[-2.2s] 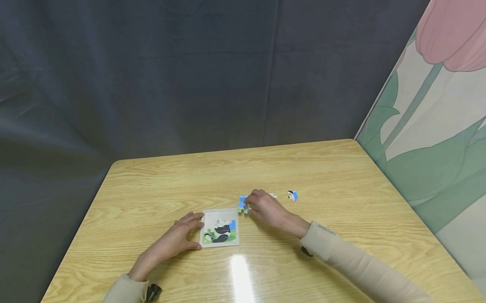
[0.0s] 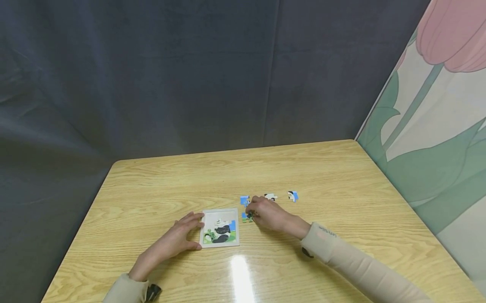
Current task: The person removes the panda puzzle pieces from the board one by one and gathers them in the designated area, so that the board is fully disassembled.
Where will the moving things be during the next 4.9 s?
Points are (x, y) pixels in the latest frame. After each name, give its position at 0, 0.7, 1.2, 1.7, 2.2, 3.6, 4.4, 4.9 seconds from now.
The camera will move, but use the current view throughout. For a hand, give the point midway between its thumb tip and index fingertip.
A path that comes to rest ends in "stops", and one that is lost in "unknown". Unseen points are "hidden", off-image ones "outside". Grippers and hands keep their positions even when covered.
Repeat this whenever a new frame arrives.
black and white panda chest puzzle piece: (220, 226) (220, 226) (220, 226) (220, 225) (220, 225) (225, 221) (238, 212) (244, 210)
right hand: (255, 216) (243, 216) (227, 227) (226, 227) (225, 227) (230, 220) (244, 212) (249, 209)

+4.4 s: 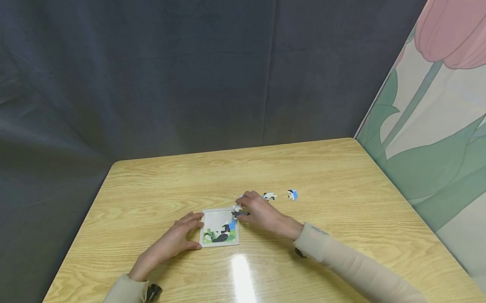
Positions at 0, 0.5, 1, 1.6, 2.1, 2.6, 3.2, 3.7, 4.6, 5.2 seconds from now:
black and white panda chest puzzle piece: (237, 211) (243, 209) (249, 209) (260, 204) (266, 209) (271, 212) stops
right hand: (243, 211) (249, 209) (256, 208) (267, 204) (273, 207) (278, 210) (280, 210) (280, 211) (262, 210) (235, 223)

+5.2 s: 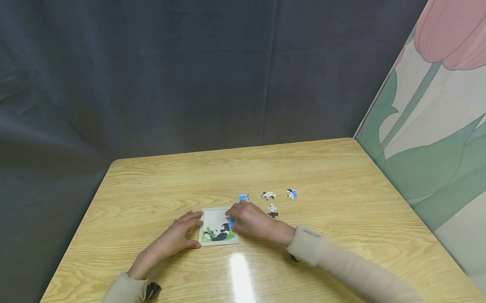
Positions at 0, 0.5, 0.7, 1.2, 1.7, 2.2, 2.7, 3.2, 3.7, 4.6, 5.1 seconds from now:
blue and black panda arm puzzle piece: (229, 225) (228, 225) (229, 225) (228, 225) (228, 225) (229, 224) (232, 220) (243, 213) (253, 210) (273, 206) (284, 208)
right hand: (234, 222) (234, 227) (234, 226) (232, 225) (233, 225) (234, 225) (239, 220) (249, 214) (260, 210) (280, 207) (291, 208)

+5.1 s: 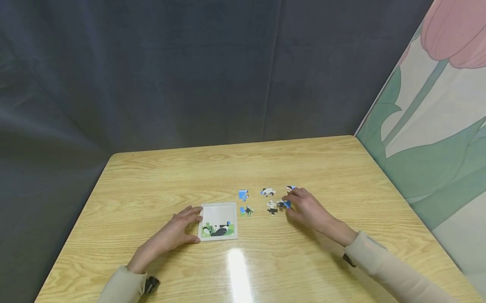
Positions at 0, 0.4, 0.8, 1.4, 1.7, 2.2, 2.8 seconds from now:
blue and black panda arm puzzle piece: (284, 205) (287, 204) (291, 205) (295, 206) stops
right hand: (291, 205) (293, 205) (298, 207) (301, 207) (301, 208) (301, 208) (294, 204)

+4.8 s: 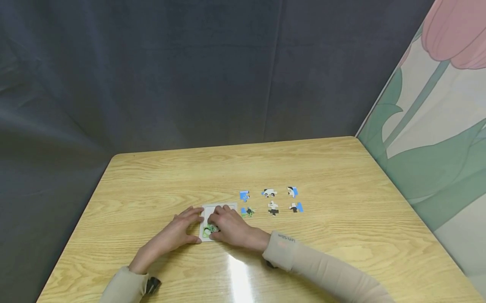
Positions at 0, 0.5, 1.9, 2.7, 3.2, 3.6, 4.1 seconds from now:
green corner puzzle piece with panda foot: (209, 231) (208, 231) (208, 230) (208, 230) (208, 231) (209, 228) (225, 219)
right hand: (214, 231) (214, 231) (213, 232) (213, 229) (210, 228) (214, 228) (229, 219)

